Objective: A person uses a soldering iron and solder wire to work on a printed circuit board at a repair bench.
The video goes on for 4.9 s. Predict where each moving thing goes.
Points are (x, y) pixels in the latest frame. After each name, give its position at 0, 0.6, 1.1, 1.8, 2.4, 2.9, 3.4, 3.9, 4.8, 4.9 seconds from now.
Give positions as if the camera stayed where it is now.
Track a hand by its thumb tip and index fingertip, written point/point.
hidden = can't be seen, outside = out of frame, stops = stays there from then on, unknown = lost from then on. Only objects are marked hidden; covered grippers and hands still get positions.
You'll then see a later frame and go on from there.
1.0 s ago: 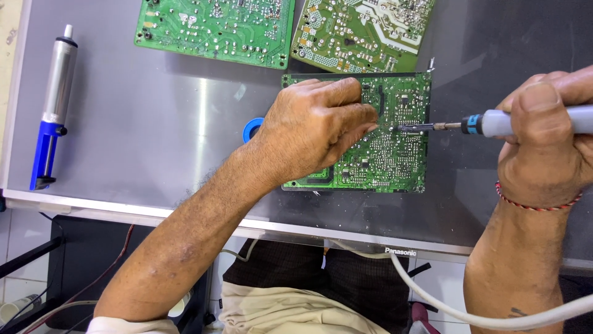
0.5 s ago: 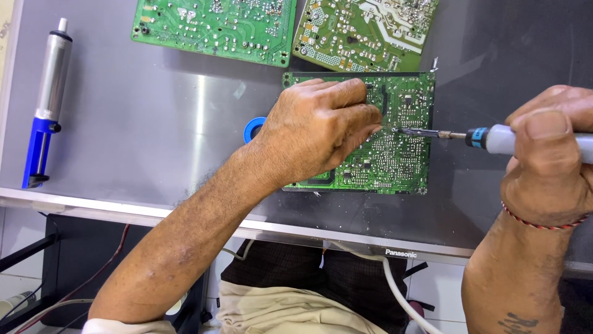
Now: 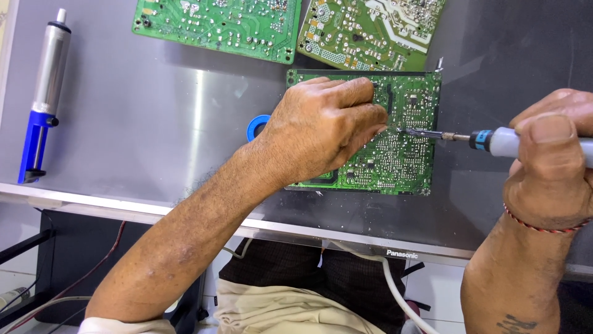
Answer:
grey-blue soldering iron: (502, 142) (531, 143) (550, 104) (511, 123) (508, 124) (510, 121) (509, 122) stops
thin solder wire: (389, 128) (391, 122) (391, 92) (391, 117) (390, 118) (390, 118) (393, 122) stops
left hand: (384, 120)/(376, 123) (385, 119)/(379, 116) (379, 95)/(365, 92) (387, 117)/(377, 110) (385, 117)/(377, 111) (386, 118)/(378, 111) (387, 119)/(381, 112) (388, 118)/(380, 114) stops
right hand: (538, 123)/(537, 152) (575, 125)/(553, 137) outside/(571, 94) (561, 88)/(561, 111) (556, 88)/(558, 107) (557, 86)/(557, 108) (558, 86)/(556, 115) (557, 88)/(557, 109) (555, 91)/(556, 120) (555, 90)/(553, 119)

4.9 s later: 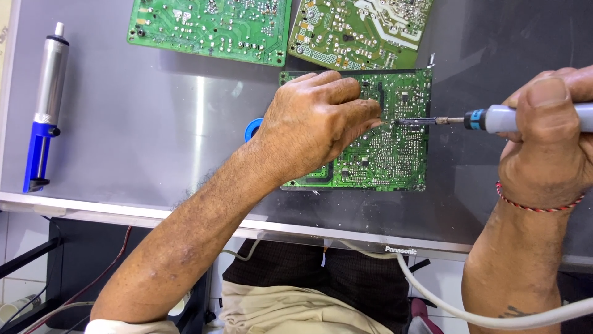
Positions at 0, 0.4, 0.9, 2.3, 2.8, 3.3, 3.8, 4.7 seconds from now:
grey-blue soldering iron: (498, 119) (502, 122) (498, 120) (497, 120) (513, 121) (515, 113) (504, 113) (503, 112)
thin solder wire: (385, 122) (385, 122) (385, 122) (384, 110) (382, 106) (374, 101) (385, 108) (391, 111)
left hand: (380, 118)/(371, 116) (381, 116)/(370, 116) (381, 116)/(370, 117) (376, 110)/(374, 101) (373, 107)/(362, 103) (362, 103)/(361, 103) (376, 108)/(377, 99) (384, 108)/(380, 101)
right hand: (543, 82)/(543, 111) (544, 89)/(546, 127) (546, 82)/(545, 108) (544, 85)/(549, 104) (555, 102)/(554, 128) (563, 80)/(548, 104) (552, 73)/(546, 97) (550, 72)/(553, 107)

